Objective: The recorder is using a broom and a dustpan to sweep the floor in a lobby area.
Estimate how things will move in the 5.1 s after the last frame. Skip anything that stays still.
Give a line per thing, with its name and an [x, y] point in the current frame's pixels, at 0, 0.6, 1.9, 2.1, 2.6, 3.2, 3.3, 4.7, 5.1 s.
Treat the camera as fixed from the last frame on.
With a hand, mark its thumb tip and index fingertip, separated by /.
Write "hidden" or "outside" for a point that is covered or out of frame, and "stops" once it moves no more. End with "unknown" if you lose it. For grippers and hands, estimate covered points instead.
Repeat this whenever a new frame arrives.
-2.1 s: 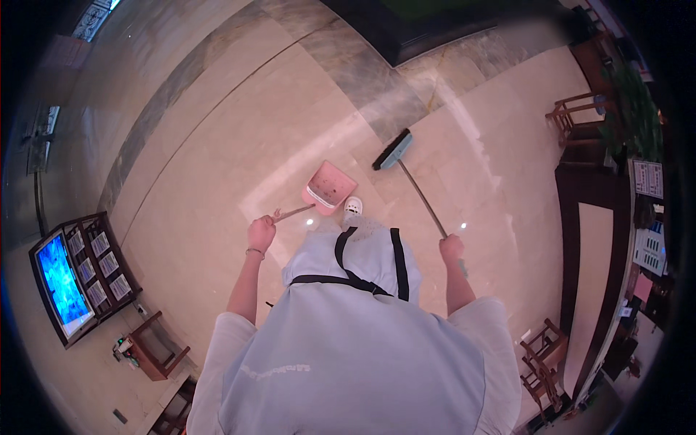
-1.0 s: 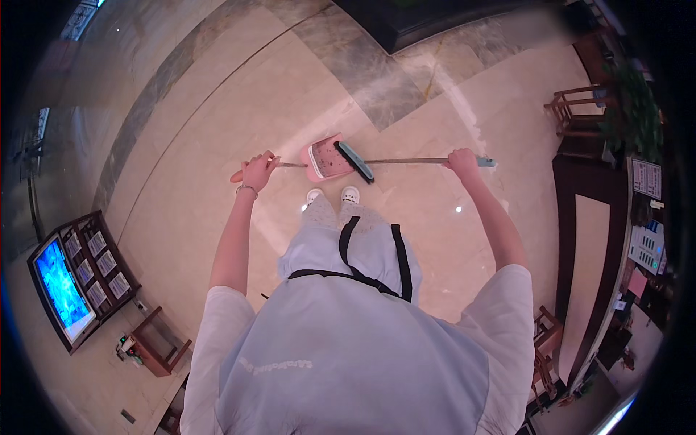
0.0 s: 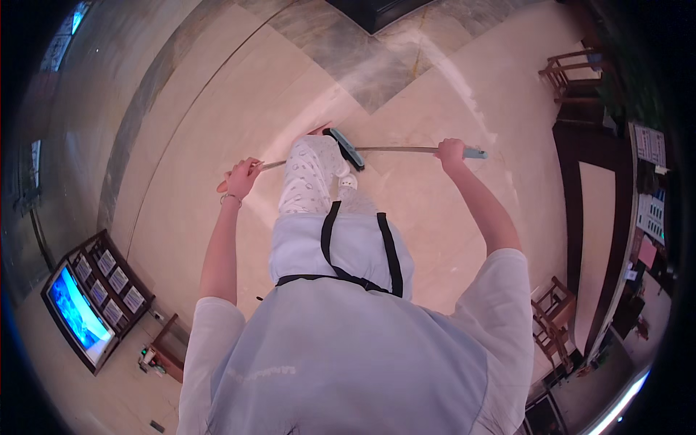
teal broom with black bristles: [346, 149] [348, 148] [399, 137] [410, 137] [409, 137] [400, 142] [394, 142] [285, 109] [244, 134]
pink long-handled dustpan: [319, 130] [322, 127] [327, 127] [320, 131] [327, 143] [305, 155] [294, 156] [280, 158] [279, 164]
left hand: [263, 167]/[261, 165] [261, 170]/[259, 169] [256, 176]/[254, 172] [261, 183]/[257, 176] [261, 178]/[254, 173] [259, 258]/[254, 261] [268, 272]/[263, 272] [288, 257]/[289, 258] [286, 257]/[286, 258]
right hand: [439, 157]/[450, 155] [438, 163]/[447, 162] [474, 199]/[483, 201] [466, 201]/[466, 200] [471, 195]/[471, 193] [473, 198]/[473, 197] [471, 196]/[473, 194] [397, 180]/[412, 186] [341, 176]/[352, 171]

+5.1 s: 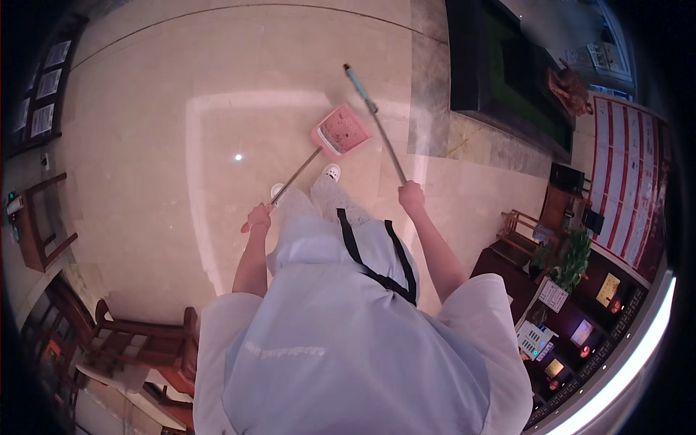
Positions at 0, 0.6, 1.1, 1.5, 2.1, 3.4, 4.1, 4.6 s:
teal broom with black bristles: [361, 89] [365, 108] [413, 148] [384, 191] [364, 108] [381, 66] [369, 61] [402, 42]
pink long-handled dustpan: [340, 132] [341, 126] [352, 41] [319, 34] [243, 113] [261, 79] [292, 4] outside
left hand: [269, 209]/[265, 210] [276, 204]/[267, 211] [258, 220]/[257, 224] [258, 197]/[257, 196] [222, 225]/[226, 236] [204, 140]/[204, 144] [228, 42]/[226, 53] [260, 6]/[257, 13]
right hand: [403, 188]/[410, 191] [405, 218]/[411, 224] [400, 215]/[400, 224] [393, 240]/[395, 248] [406, 197]/[414, 206] [434, 181]/[438, 186] [410, 171]/[414, 179] [410, 145]/[410, 155]

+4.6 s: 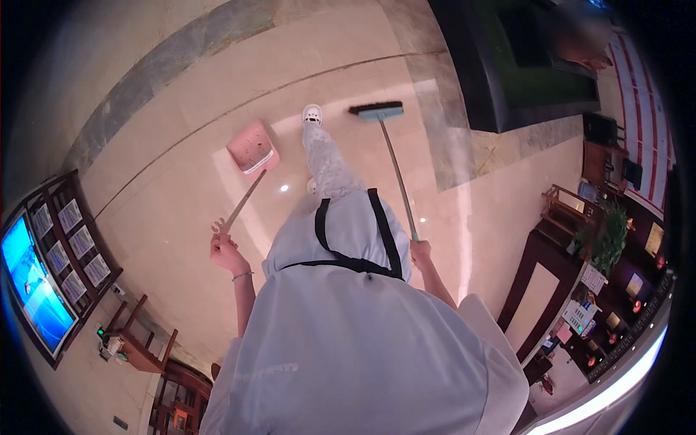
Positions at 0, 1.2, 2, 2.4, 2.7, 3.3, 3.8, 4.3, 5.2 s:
teal broom with black bristles: [378, 111] [374, 88] outside outside outside outside outside outside outside
pink long-handled dustpan: [253, 150] outside outside outside outside outside outside outside outside
left hand: [225, 229]/[230, 245] [226, 11]/[225, 11] outside outside outside outside unknown
right hand: [411, 242]/[413, 251] [373, 222]/[375, 227] [388, 15]/[393, 24] outside outside [410, 7]/[408, 23] outside outside/[393, 3] [433, 22]/[438, 36]

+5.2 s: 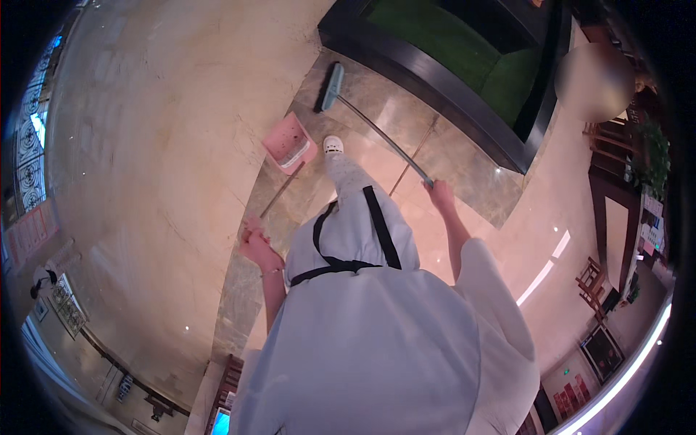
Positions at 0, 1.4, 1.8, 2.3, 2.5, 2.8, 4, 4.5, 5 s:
teal broom with black bristles: [332, 87] [426, 141] [466, 176] [485, 221] [476, 228] [453, 250] [508, 226] [497, 252] [499, 259]
pink long-handled dustpan: [289, 144] [339, 200] [379, 200] [402, 232] [405, 254] [406, 273] [427, 279] [435, 273] [426, 275]
left hand: [261, 229]/[255, 221] [355, 295]/[353, 291] [393, 312]/[393, 311] [419, 329]/[418, 332] [424, 339]/[424, 339] [428, 347]/[428, 344] [447, 355]/[442, 351] [440, 342]/[437, 338] [449, 352]/[447, 351]
right hand: [423, 183]/[435, 190] [473, 221]/[479, 223] [493, 264]/[496, 274] [498, 297]/[501, 298] [502, 293]/[506, 293] [495, 280]/[499, 280] [516, 270]/[514, 273] [504, 305]/[503, 309] [524, 284]/[528, 287]

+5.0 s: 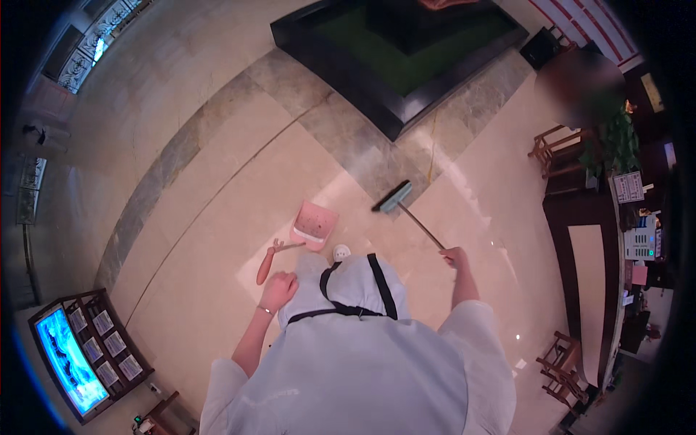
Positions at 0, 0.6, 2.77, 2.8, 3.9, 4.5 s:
teal broom with black bristles: [394, 198] [423, 215] [318, 215] [318, 214] [314, 206] [338, 204]
left hand: [297, 279]/[295, 279] [299, 330]/[306, 324] [313, 327]/[310, 317] [309, 328]/[310, 322] [302, 326]/[312, 324] [300, 343]/[307, 342]
right hand: [441, 253]/[447, 257] [437, 235]/[441, 232] [367, 225]/[367, 224] [371, 224]/[370, 223] [373, 223]/[374, 221] [403, 200]/[411, 200]

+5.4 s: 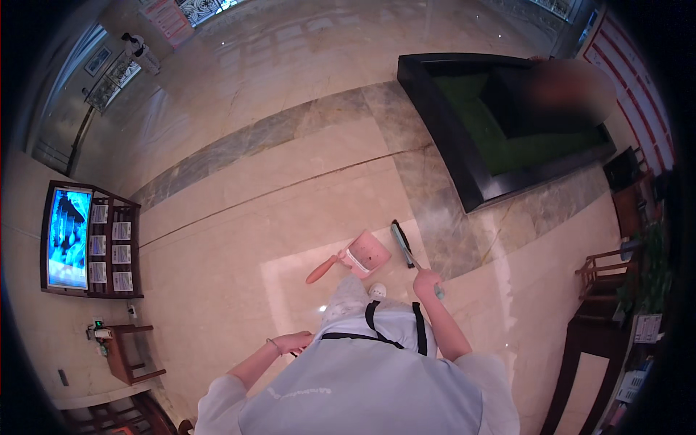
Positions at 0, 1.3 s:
left hand: [319, 337]/[318, 345] [302, 354]/[308, 343]

